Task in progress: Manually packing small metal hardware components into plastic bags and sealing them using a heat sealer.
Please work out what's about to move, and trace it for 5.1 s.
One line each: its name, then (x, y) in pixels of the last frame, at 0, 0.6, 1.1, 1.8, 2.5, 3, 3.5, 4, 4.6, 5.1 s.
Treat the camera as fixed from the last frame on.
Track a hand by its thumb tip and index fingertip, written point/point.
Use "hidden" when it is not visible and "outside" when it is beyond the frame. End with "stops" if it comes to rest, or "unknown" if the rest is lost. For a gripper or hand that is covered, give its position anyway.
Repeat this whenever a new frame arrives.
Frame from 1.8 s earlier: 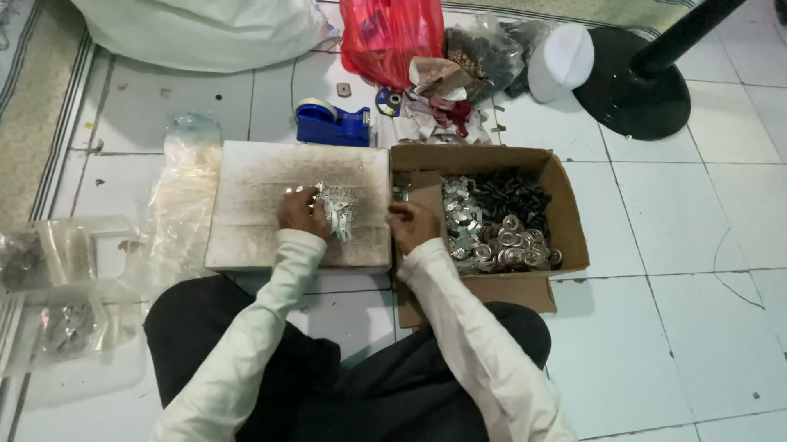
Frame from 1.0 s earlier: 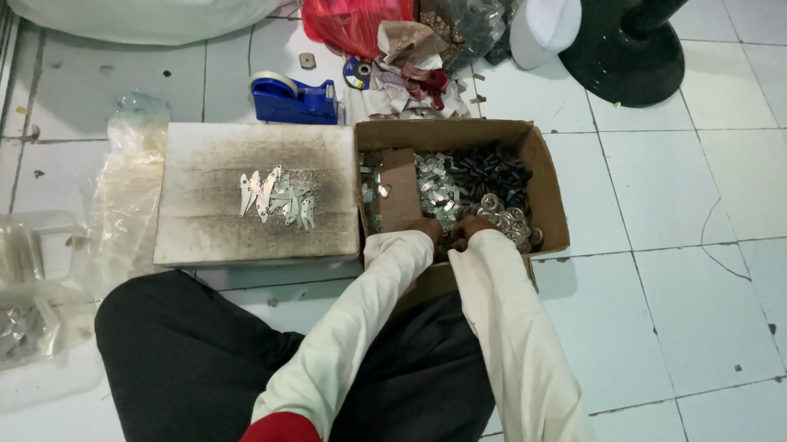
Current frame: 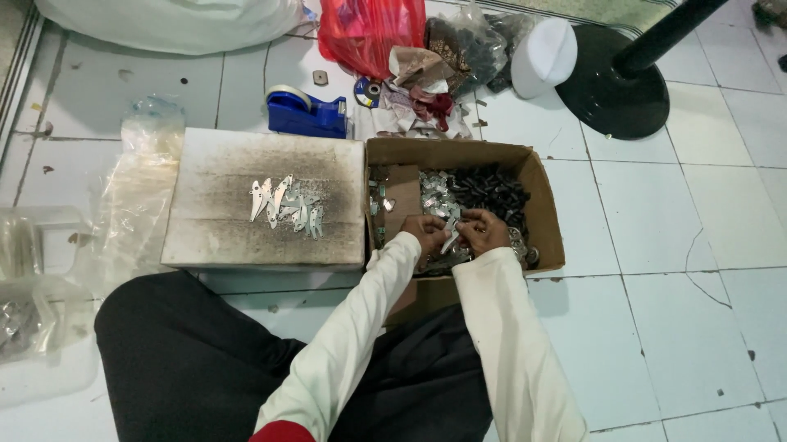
clear plastic bag: hidden hidden hidden hidden hidden hidden (81, 243) (141, 253) (201, 270) (190, 276)
pile of flat silver metal plates: (287, 204) (287, 204) (288, 209) (232, 224) stops
small bunch of flat silver metal plates: (451, 231) (420, 218) (302, 219) hidden hidden hidden hidden hidden hidden hidden
left hand: (448, 233)/(446, 227) (375, 218)/(375, 214) (279, 212)/(270, 205) (253, 231)/(250, 233) (125, 245)/(111, 248) (137, 248)/(132, 252) (75, 215)/(68, 210) (104, 240)/(116, 210) (196, 232)/(179, 230) (175, 245)/(182, 247)
right hand: (458, 224)/(463, 215) (420, 220)/(428, 215) (300, 217)/(310, 208) (310, 249)/(322, 227) (144, 242)/(145, 219) (141, 237)/(147, 229) (74, 232)/(48, 230) (124, 188)/(142, 152) (155, 239)/(178, 225) (157, 281)/(183, 264)

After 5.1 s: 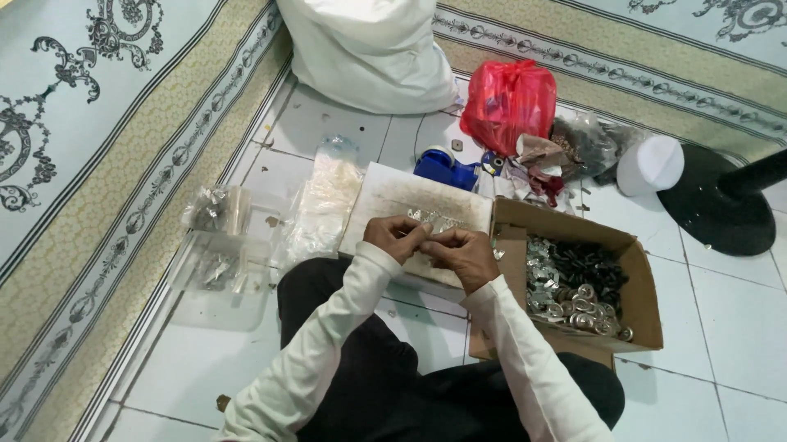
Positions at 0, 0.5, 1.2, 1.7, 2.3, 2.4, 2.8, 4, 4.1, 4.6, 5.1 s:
clear plastic bag: (430, 249) (424, 231) (406, 222) (384, 227) (379, 228) (379, 228) (375, 225) (377, 218) (377, 219) (374, 222) (381, 228)
flat pointed metal plate: hidden hidden hidden hidden hidden hidden hidden (450, 242) (450, 245) (452, 248) (474, 249)
left hand: (428, 227)/(425, 230) (427, 243)/(411, 219) (403, 206)/(403, 179) (433, 236)/(424, 225) (427, 236)/(425, 232) (425, 234)/(425, 232) (413, 232)/(412, 234) (408, 231)/(409, 229) (408, 232)/(407, 229) (409, 233)/(409, 230) (434, 238)/(434, 236)
right hand: (418, 245)/(428, 240) (429, 233)/(439, 231) (413, 208)/(424, 196) (444, 240)/(453, 227) (427, 238)/(423, 229) (435, 240)/(434, 234) (431, 236)/(426, 227) (446, 251)/(458, 255) (449, 251)/(456, 252) (447, 255)/(458, 250) (462, 247)/(475, 239)

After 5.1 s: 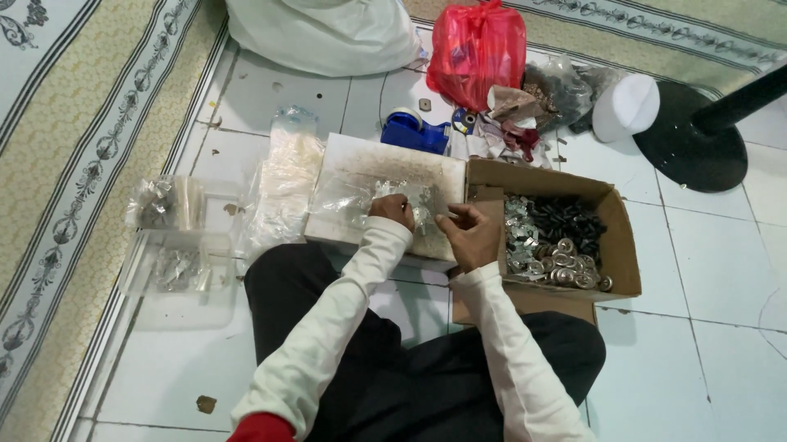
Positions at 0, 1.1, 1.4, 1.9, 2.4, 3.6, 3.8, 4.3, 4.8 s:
clear plastic bag: (350, 203) (348, 197) (343, 191) (346, 193) (344, 196) (342, 182) (340, 185) stops
left hand: (407, 208)/(408, 205) (393, 196)/(395, 198) (391, 199)/(391, 198) (401, 205)/(401, 200) (404, 207)/(403, 207) (384, 198)/(381, 199) (381, 196)/(378, 197) (377, 201)/(374, 200) (375, 204)/(373, 204)
right hand: (435, 216)/(448, 205) (440, 208)/(441, 200) (422, 215)/(431, 217) (449, 212)/(452, 206) (414, 215)/(420, 205) (424, 222)/(425, 199) (417, 214)/(403, 185) (434, 214)/(418, 195) (424, 209)/(424, 198)

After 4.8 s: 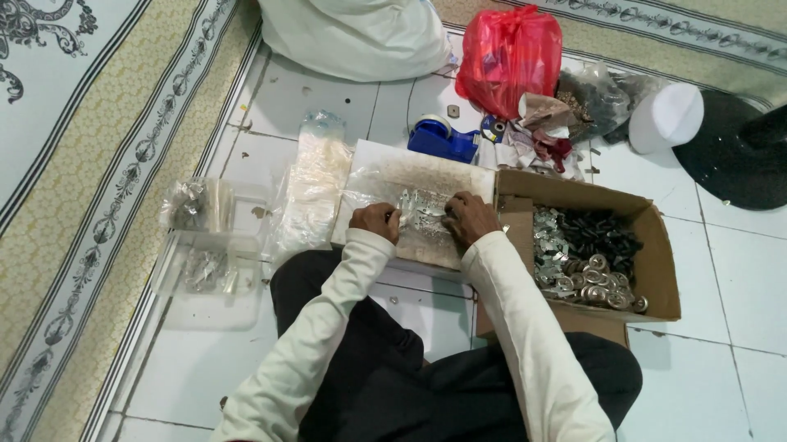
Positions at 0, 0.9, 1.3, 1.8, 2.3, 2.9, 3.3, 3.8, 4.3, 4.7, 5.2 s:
clear plastic bag: (362, 199) (362, 199) (363, 198) (369, 206) (378, 218) (414, 208) (410, 205) (411, 206) (421, 208) (421, 215) (416, 218)
flat pointed metal plate: hidden (436, 219) (437, 213) (474, 245) hidden hidden hidden hidden hidden hidden hidden
left hand: (398, 213)/(396, 213) (398, 215)/(396, 214) (400, 214)/(399, 213) (433, 219)/(432, 215) (444, 221)/(444, 219) (391, 176)/(390, 175) (396, 187)/(395, 185) (394, 189)/(393, 187) (405, 193)/(404, 187) (412, 196)/(414, 197) (410, 197)/(409, 197)
right hand: (447, 219)/(447, 207) (447, 223)/(450, 216) (442, 226)/(447, 221) (475, 255)/(481, 248) (454, 233)/(451, 230) (458, 182)/(444, 168) (427, 221)/(429, 207) (431, 218)/(435, 209) (453, 191)/(459, 183) (423, 199)/(421, 191) (420, 199)/(409, 193)

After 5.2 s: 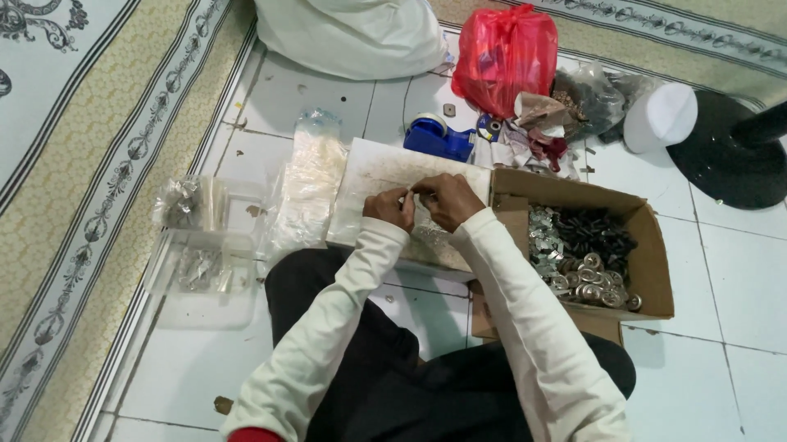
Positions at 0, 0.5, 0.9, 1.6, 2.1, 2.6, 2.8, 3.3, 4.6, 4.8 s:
clear plastic bag: (417, 216) (421, 207) (414, 206) (409, 209) (408, 206) (406, 209) (404, 209) (412, 209) (411, 207) (398, 206)
left hand: (411, 195)/(410, 195) (405, 191)/(403, 189) (395, 190)/(396, 189) (390, 192)/(391, 191) (388, 189)/(389, 190) (387, 192)/(388, 192) (386, 193)/(387, 193) (395, 194)/(395, 192) (387, 180)/(386, 177) (373, 170)/(373, 168)
right hand: (421, 197)/(410, 190) (456, 227)/(453, 220) (459, 224)/(460, 217) (462, 210)/(463, 192) (414, 224)/(427, 198) (423, 220)/(432, 214) (419, 221)/(436, 208) (439, 206)/(445, 202) (437, 168)/(428, 156) (428, 197)/(429, 186)

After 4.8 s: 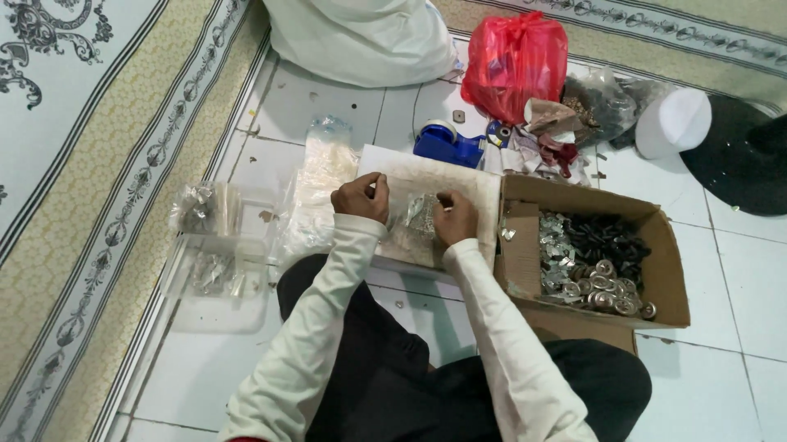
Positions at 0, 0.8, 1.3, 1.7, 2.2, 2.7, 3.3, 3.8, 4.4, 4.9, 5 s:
clear plastic bag: (408, 214) (412, 216) (424, 220) (423, 229) (418, 223) (425, 205) (441, 224) (435, 226) (448, 167) (431, 235) (425, 240)
pile of flat silver metal plates: hidden hidden hidden hidden hidden (411, 246) (423, 247) (420, 251) (438, 193) stops
left hand: (383, 178)/(383, 176) (392, 192)/(392, 189) (409, 198)/(408, 193) (412, 200)/(413, 194) (400, 179)/(399, 179) (413, 153)/(406, 138) (437, 204)/(435, 186) (430, 204)/(424, 193) (446, 133)/(438, 121) (411, 289)/(406, 283) (406, 308)/(399, 293)
right hand: (437, 205)/(438, 194) (427, 214)/(436, 207) (453, 205)/(457, 192) (422, 205)/(419, 197) (422, 212)/(424, 209) (449, 184)/(449, 181) (465, 223)/(481, 208) (459, 223)/(483, 176) (482, 143)/(478, 137) (451, 283)/(441, 276) (453, 289)/(441, 283)

